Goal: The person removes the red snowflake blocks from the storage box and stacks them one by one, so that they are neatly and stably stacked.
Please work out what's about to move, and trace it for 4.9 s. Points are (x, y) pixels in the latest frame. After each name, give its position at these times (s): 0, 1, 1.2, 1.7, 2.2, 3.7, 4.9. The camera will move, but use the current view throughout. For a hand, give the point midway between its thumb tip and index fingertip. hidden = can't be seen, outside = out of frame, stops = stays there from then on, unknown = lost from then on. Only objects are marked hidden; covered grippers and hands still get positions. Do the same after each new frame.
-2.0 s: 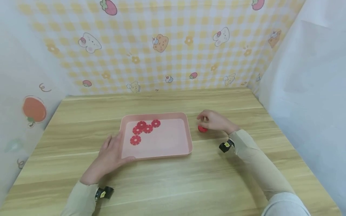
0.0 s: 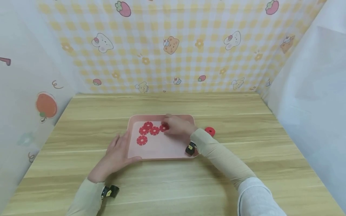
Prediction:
red snowflake block: (164, 128) (167, 129) (168, 127) (185, 123) (203, 125) (210, 130) (210, 130)
right hand: (160, 131) (163, 131) (164, 130) (182, 123) (201, 126) (205, 125) (161, 123)

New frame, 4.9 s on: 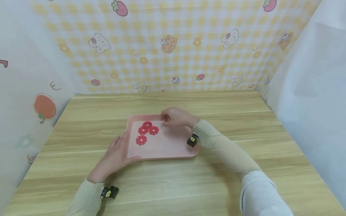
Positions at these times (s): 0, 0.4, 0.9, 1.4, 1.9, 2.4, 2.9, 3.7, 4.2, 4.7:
red snowflake block: (154, 130) (154, 130) (153, 130) (153, 131) (158, 126) (170, 121) (187, 119) (208, 127) (210, 128) (209, 130)
right hand: (160, 123) (152, 129) (151, 133) (151, 132) (155, 130) (167, 123) (184, 120) (206, 129) (208, 130) (206, 127)

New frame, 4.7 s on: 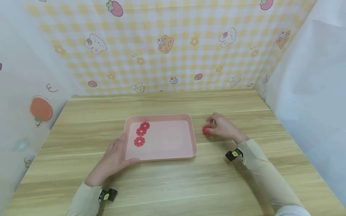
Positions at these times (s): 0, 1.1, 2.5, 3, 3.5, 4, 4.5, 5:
red snowflake block: (145, 125) (145, 125) (145, 129) (145, 130) (155, 121) (180, 116) (204, 122) (208, 128)
right hand: (204, 127) (157, 122) (142, 132) (142, 133) (152, 124) (177, 117) (202, 124) (206, 130)

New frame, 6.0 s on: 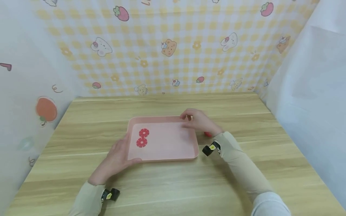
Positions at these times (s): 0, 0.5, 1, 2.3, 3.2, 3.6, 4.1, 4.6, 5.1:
red snowflake block: (144, 133) (144, 133) (144, 133) (144, 132) (174, 121) (194, 121) (210, 127) (211, 130) (210, 130)
right hand: (179, 122) (158, 124) (143, 131) (140, 134) (170, 124) (190, 122) (206, 129) (208, 132) (195, 125)

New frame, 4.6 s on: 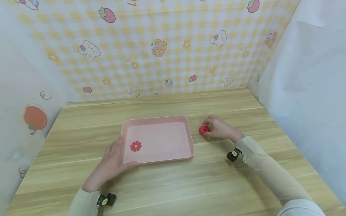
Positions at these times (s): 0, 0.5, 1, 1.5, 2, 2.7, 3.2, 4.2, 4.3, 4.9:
red snowflake block: (136, 146) (136, 146) (136, 146) (136, 146) (136, 146) (135, 146) (135, 145) (151, 130) (155, 128) (181, 122)
right hand: (202, 130) (189, 125) (169, 124) (147, 129) (134, 141) (131, 148) (132, 148) (148, 134) (151, 131) (178, 125)

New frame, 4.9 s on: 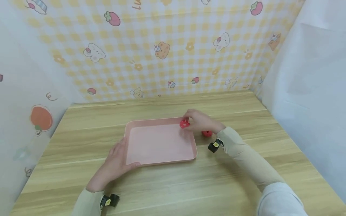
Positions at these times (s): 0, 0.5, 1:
red snowflake block: (184, 124) (204, 126) (208, 129)
right hand: (181, 126) (200, 128) (206, 132)

